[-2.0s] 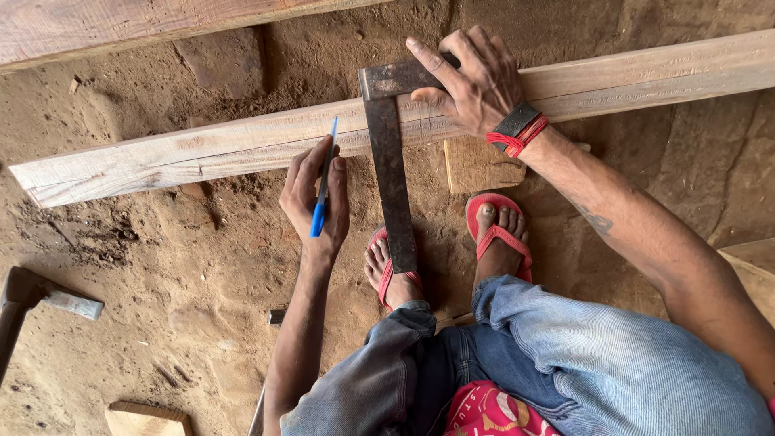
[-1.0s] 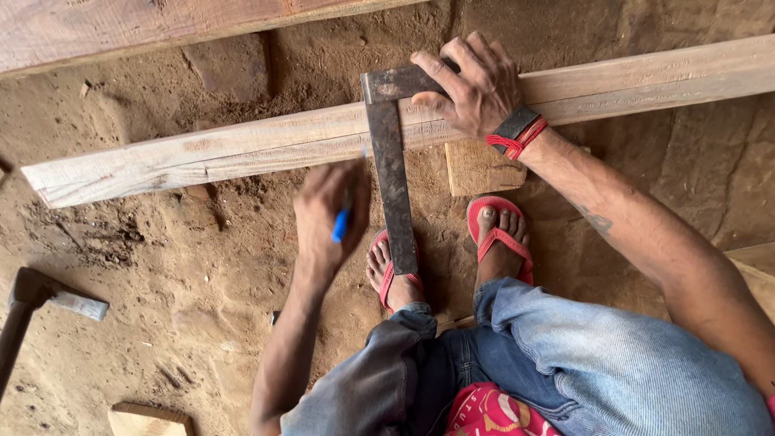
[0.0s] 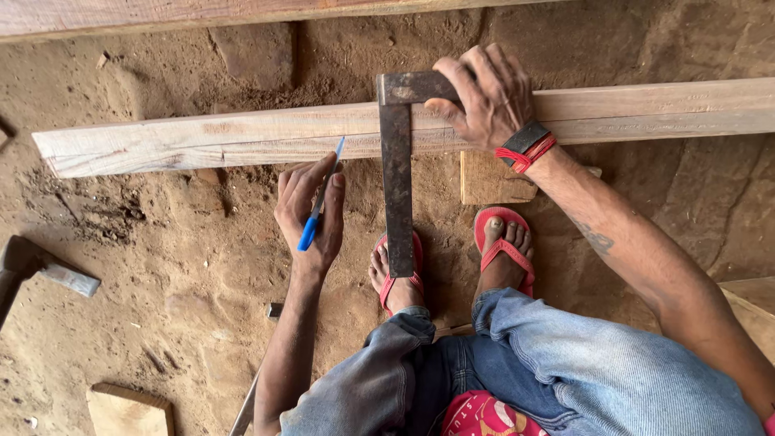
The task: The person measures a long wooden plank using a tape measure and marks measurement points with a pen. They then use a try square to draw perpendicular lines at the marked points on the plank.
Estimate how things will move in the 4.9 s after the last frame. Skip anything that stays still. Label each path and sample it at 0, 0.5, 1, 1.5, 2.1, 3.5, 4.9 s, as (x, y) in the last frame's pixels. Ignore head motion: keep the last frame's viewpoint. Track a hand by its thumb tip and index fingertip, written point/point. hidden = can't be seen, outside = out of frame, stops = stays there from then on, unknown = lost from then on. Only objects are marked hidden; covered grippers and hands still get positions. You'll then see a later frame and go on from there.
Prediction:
blue ballpoint pen: (320, 199) (334, 173) (361, 212) (354, 228) (368, 239) (422, 127) (337, 283)
metal try square: (396, 145) (399, 147) (398, 148) (359, 158) (404, 169) (354, 241) (354, 241)
long pale wooden plank: (369, 130) (369, 130) (369, 130) (369, 130) (369, 130) (352, 151) (267, 171)
blue and white tape measure: (593, 172) (593, 172) (593, 172) (593, 172) (593, 172) (593, 172) (524, 197)
left hand: (337, 176)/(332, 158) (353, 151)/(348, 132) (376, 184)/(372, 162) (372, 203)/(371, 185) (396, 235)/(381, 216) (421, 152)/(427, 116) (354, 278)/(348, 246)
right hand: (433, 110)/(447, 67) (431, 111)/(448, 68) (431, 115)/(446, 71) (414, 117)/(424, 72) (460, 155)/(481, 123) (641, 149)/(655, 90) (511, 219)/(502, 188)

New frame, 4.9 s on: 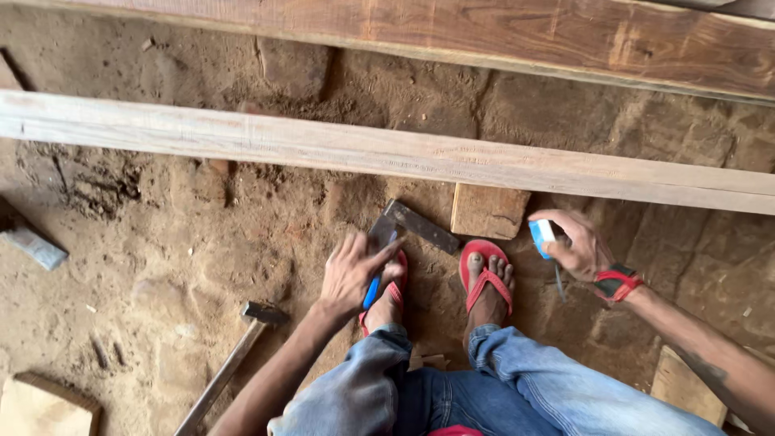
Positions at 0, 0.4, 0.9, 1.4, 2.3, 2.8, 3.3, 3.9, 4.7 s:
blue ballpoint pen: (379, 274) (434, 220) (217, 146) (233, 114) (223, 115) (230, 124) (235, 125) (412, 141) (407, 156)
blue and white tape measure: (544, 236) (493, 227) (599, 181) (626, 167) (622, 161) (599, 175) (579, 178) (570, 177) (571, 188)
left hand: (397, 271)/(396, 240) (462, 231)/(456, 227) (261, 137)/(265, 148) (249, 120)/(250, 122) (246, 121)/(244, 118) (257, 125)/(254, 124) (262, 130)/(260, 128) (441, 149)/(437, 151) (446, 152)/(450, 150)
right hand: (542, 247)/(535, 219) (483, 246)/(473, 199) (588, 188)/(582, 174) (602, 169)/(612, 165) (595, 164)/(606, 160) (592, 172)/(612, 169) (585, 179)/(603, 162) (583, 180)/(595, 166) (586, 183)/(596, 167)

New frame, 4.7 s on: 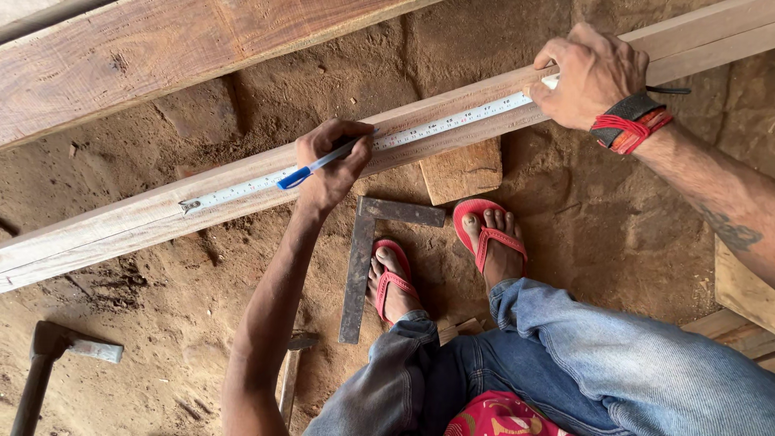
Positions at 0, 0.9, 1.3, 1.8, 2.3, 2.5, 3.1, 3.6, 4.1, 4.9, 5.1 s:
blue ballpoint pen: (325, 160) (333, 159) (329, 159) (331, 159) (321, 158) (319, 157) (323, 175) (359, 188) (355, 197) (351, 195) (349, 198)
left hand: (363, 137)/(368, 130) (374, 134)/(374, 132) (372, 132)/(371, 130) (373, 133)/(372, 130) (368, 133)/(369, 129) (364, 131)/(368, 125) (367, 140)/(372, 136) (380, 158)/(386, 141) (369, 161)/(371, 146) (363, 160)/(368, 143) (362, 160)/(366, 145)
right hand: (542, 91)/(548, 67) (539, 92)/(546, 67) (540, 90)/(547, 67) (542, 90)/(546, 66) (539, 93)/(544, 70) (537, 96)/(544, 73) (536, 95)/(544, 72) (539, 94)/(549, 72) (532, 91)/(545, 81) (529, 94)/(538, 83) (529, 95)/(538, 85)

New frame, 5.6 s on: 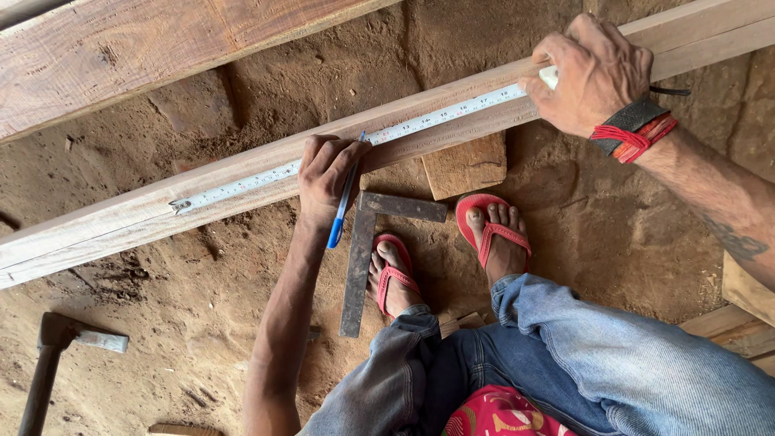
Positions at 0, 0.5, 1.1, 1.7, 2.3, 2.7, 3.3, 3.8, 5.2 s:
blue ballpoint pen: (346, 193) (350, 191) (354, 191) (341, 159) (342, 153) (340, 155) (339, 154) (327, 140) (402, 140)
blue and white tape measure: (549, 76) (544, 78) (541, 81) (543, 83) (543, 82) (542, 81) (540, 83) (539, 87) (536, 89)
left hand: (364, 154)/(366, 142) (365, 156)/(369, 141) (384, 153)/(381, 135) (383, 131)/(382, 128) (384, 129)/(385, 127) (382, 126)/(383, 124) (384, 126)/(383, 124) (375, 110)/(380, 107) (445, 116)/(444, 112)
right hand: (535, 86)/(549, 61) (532, 88)/(542, 59) (530, 92)/(541, 58) (529, 92)/(543, 62) (529, 92)/(544, 66) (526, 91)/(543, 68) (527, 92)/(541, 70) (525, 95)/(542, 69) (522, 98)/(539, 71)

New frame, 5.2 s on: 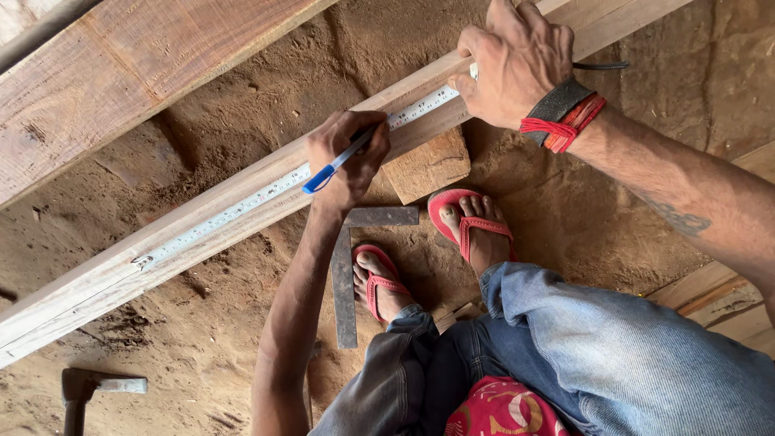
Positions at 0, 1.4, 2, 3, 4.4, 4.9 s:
blue ballpoint pen: (341, 157) (322, 154) (324, 161) (329, 165) (336, 308) (394, 242)
metal try square: (343, 257) (343, 257) (343, 257) (343, 257) (346, 256) (393, 164)
blue and white tape measure: (475, 70) (475, 75) (474, 74) (475, 75) (509, 178) (542, 156)
left hand: (380, 123)/(379, 119) (372, 120)/(374, 118) (367, 126)/(367, 124) (371, 128)/(369, 125) (346, 280)/(329, 272) (403, 213)/(385, 187)
right hand: (462, 83)/(474, 51) (464, 86)/(476, 57) (462, 87)/(474, 61) (462, 86)/(473, 62) (492, 195)/(490, 167) (427, 112)/(419, 63)

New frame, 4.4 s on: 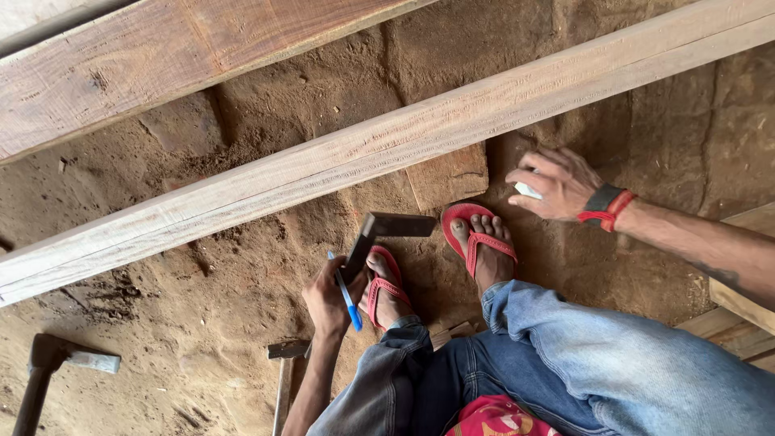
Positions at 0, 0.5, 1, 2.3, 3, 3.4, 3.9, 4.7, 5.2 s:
blue ballpoint pen: (345, 293) (421, 229) (453, 199) (384, 172) (404, 154) (448, 216) (444, 227) (375, 219) (409, 182)
metal try square: (364, 242) (433, 155) (450, 130) (454, 134) (452, 139) (451, 137) (452, 147) (460, 137) (455, 138)
blue and white tape measure: (528, 190) (570, 165) (598, 149) (593, 150) (594, 153) (591, 151) (592, 157) (610, 152) (605, 153)
left hand: (359, 267)/(344, 257) (435, 202)/(420, 177) (453, 189)/(442, 162) (406, 145)/(403, 136) (420, 135)/(412, 114) (453, 193)/(454, 171) (449, 205)/(455, 178) (383, 198)/(376, 177) (423, 162)/(416, 139)
right hand: (511, 204)/(512, 178) (473, 112)/(474, 69) (478, 96)/(483, 49) (478, 99)/(492, 50) (477, 103)/(489, 51) (476, 102)/(489, 49) (474, 101)/(486, 50) (485, 98)/(496, 52) (483, 99)/(484, 38)

